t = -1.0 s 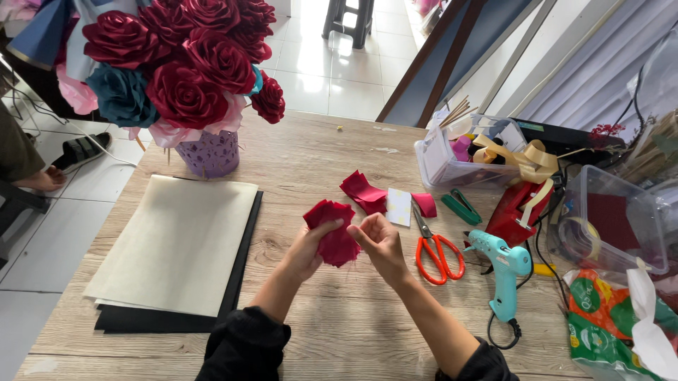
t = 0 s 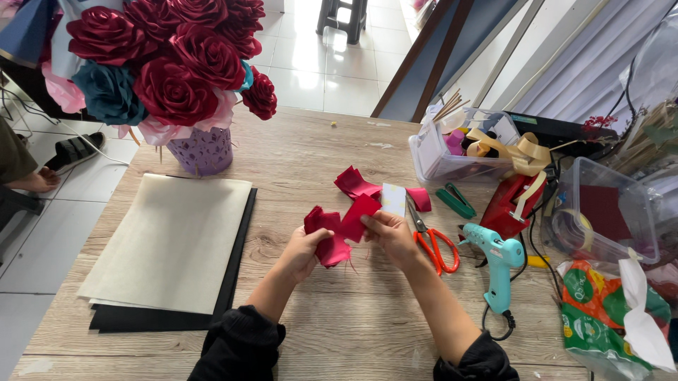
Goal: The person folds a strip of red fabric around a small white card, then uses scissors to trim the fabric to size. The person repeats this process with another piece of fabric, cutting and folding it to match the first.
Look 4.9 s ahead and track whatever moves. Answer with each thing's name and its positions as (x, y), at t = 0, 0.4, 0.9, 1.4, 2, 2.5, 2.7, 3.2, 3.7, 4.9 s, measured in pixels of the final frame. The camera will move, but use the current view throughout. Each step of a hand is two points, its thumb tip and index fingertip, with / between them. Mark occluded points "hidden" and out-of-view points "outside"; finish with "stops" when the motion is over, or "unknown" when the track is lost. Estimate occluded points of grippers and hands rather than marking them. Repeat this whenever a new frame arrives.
stack of red fabric pieces: (327, 236) (326, 237) (328, 228) (330, 205) (326, 203) (327, 205) (330, 206) (332, 208) (331, 211) (324, 207)
red fabric piece: (359, 217) (350, 230) (364, 182) hidden hidden hidden hidden hidden hidden hidden
red fabric piece: hidden hidden hidden (338, 193) (369, 184) (357, 181) (361, 184) hidden hidden hidden
red fabric piece: hidden hidden hidden hidden hidden hidden hidden (343, 204) (341, 195) (356, 182)
left hand: (335, 230)/(331, 225) (342, 230)/(333, 225) (335, 226)/(332, 217) (350, 197)/(336, 192) (334, 190)/(326, 193) (328, 199)/(332, 189) (333, 204)/(328, 199) (348, 199)/(338, 198) (346, 197)/(337, 199) (338, 203)/(340, 192)
right hand: (362, 218)/(366, 220) (350, 232)/(359, 227) (366, 187)/(366, 168) (339, 197)/(344, 194) (372, 180)/(369, 177) (363, 183)/(371, 168) (373, 181)/(371, 169) (349, 202)/(351, 195) (339, 205)/(343, 194) (356, 183)/(359, 181)

